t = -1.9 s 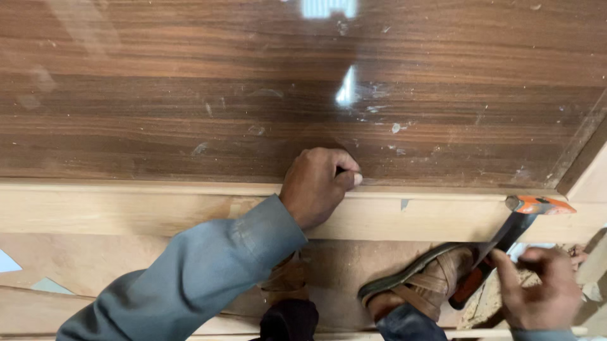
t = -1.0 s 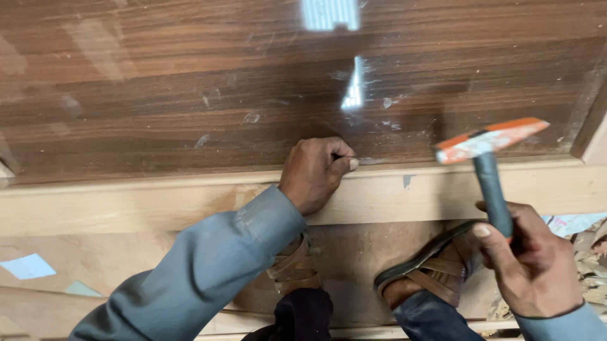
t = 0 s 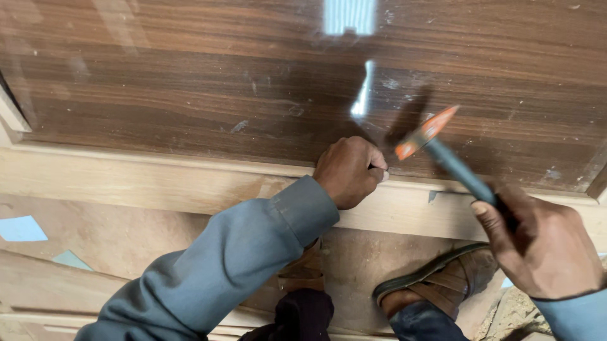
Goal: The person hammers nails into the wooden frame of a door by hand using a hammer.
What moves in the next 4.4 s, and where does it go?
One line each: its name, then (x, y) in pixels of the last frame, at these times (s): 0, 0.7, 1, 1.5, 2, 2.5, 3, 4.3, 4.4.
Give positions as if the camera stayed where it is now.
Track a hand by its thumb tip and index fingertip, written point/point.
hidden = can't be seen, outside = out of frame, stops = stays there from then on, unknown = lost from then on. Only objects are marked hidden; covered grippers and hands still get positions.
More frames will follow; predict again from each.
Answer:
orange-headed hammer with dark handle: (453, 166) (455, 167) (448, 170) (470, 152) (438, 168) (440, 168) (476, 133) (433, 172) (446, 158)
left hand: (384, 173)/(383, 173) (376, 180)/(376, 184) (369, 183)/(370, 177) (367, 185)/(359, 177) (367, 188)/(356, 180) stops
right hand: (469, 214)/(481, 194) (480, 206)/(496, 184) (470, 206)/(485, 192) (483, 192)/(486, 171) (474, 193)/(476, 173) (484, 186)/(488, 176) (484, 182)/(488, 178) (456, 201)/(465, 189) (476, 201)/(480, 191)

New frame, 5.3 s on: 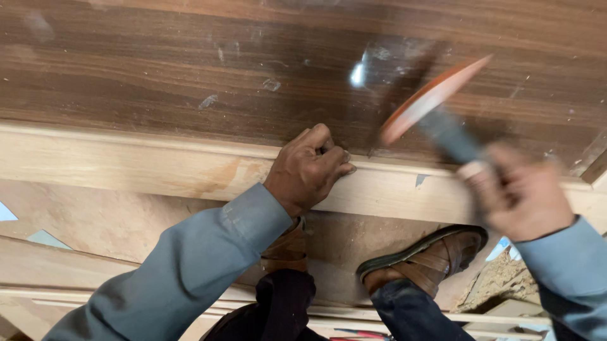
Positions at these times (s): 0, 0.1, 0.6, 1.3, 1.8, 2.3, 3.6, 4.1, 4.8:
orange-headed hammer with dark handle: (451, 135) (424, 154) (468, 115) (441, 125) (503, 91) (416, 157) (485, 94) (425, 155) (495, 202)
left hand: (352, 169)/(338, 163) (350, 172)/(338, 165) (350, 170)/(335, 165) (347, 172)/(333, 164) (349, 173)/(335, 166) (352, 176)/(336, 167) (353, 169)/(334, 162) (356, 176)/(335, 167) (351, 179)/(356, 161)
right hand: (487, 152)/(485, 158) (452, 187)/(462, 178) (468, 164)/(479, 162) (465, 173)/(473, 168) (504, 132)/(505, 145) (451, 187)/(467, 157) (480, 150)/(491, 148) (483, 181)/(494, 144) (505, 241)/(524, 234)

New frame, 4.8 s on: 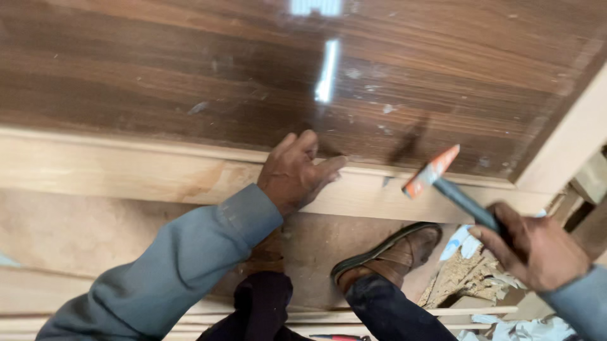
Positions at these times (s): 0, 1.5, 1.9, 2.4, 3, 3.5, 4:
orange-headed hammer with dark handle: (459, 199) (391, 145) (399, 136) (389, 149) (390, 146) (443, 154) (433, 207)
left hand: (335, 180)/(340, 163) (318, 172)/(306, 157) (318, 169)/(307, 155) (318, 168)/(305, 156) (317, 165)/(304, 155) (322, 170)/(316, 154) (327, 163)/(334, 148)
right hand: (470, 233)/(485, 226) (437, 170)/(447, 158) (443, 169)/(454, 162) (439, 175)/(452, 161) (442, 177)/(455, 162) (455, 199)/(456, 202) (414, 235)/(417, 232)

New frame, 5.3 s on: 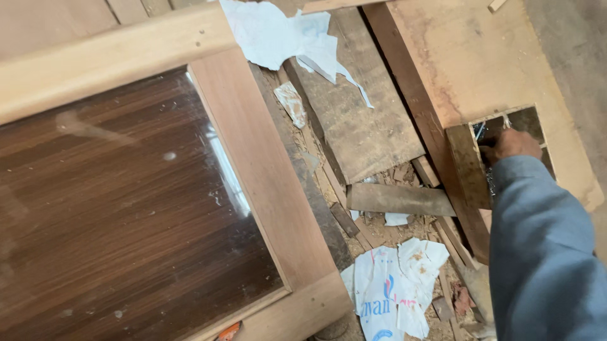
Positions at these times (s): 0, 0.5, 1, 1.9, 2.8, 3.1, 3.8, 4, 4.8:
orange-headed hammer with dark handle: (229, 332) (229, 332) (229, 332) (229, 332) (229, 332) (229, 332) (316, 295) (317, 300) (332, 295)
right hand: (482, 150)/(496, 144) (378, 117)/(386, 111) (331, 168)/(334, 165) outside outside outside (306, 319)/(317, 312) (308, 322)/(314, 315) (328, 319)/(332, 321)

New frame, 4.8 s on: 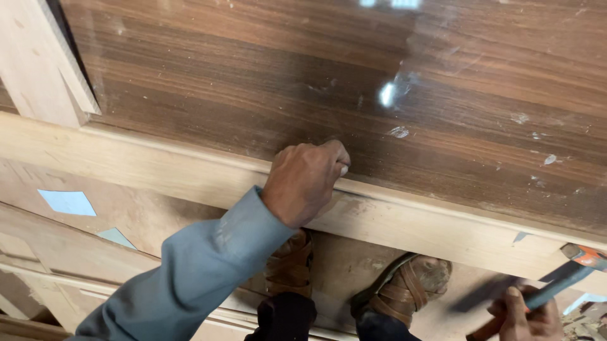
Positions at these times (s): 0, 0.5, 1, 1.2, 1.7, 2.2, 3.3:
orange-headed hammer with dark handle: (555, 286) (537, 225) (447, 155) (438, 148) (436, 140) (417, 142) (406, 137)
small thin nail: (347, 169) (346, 165) (337, 150) (312, 137) (303, 119) (330, 151) (330, 158)
left hand: (341, 160)/(339, 170) (339, 157)/(339, 166) (329, 149)/(323, 161) (311, 141)/(311, 141) (302, 125)/(299, 125) (328, 146)/(326, 144) (322, 151)/(321, 164)
right hand: (516, 293)/(516, 296) (514, 263)/(518, 256) (433, 213)/(462, 200) (415, 197)/(455, 197) (412, 183)/(454, 185) (399, 185)/(439, 188) (392, 181)/(429, 180)

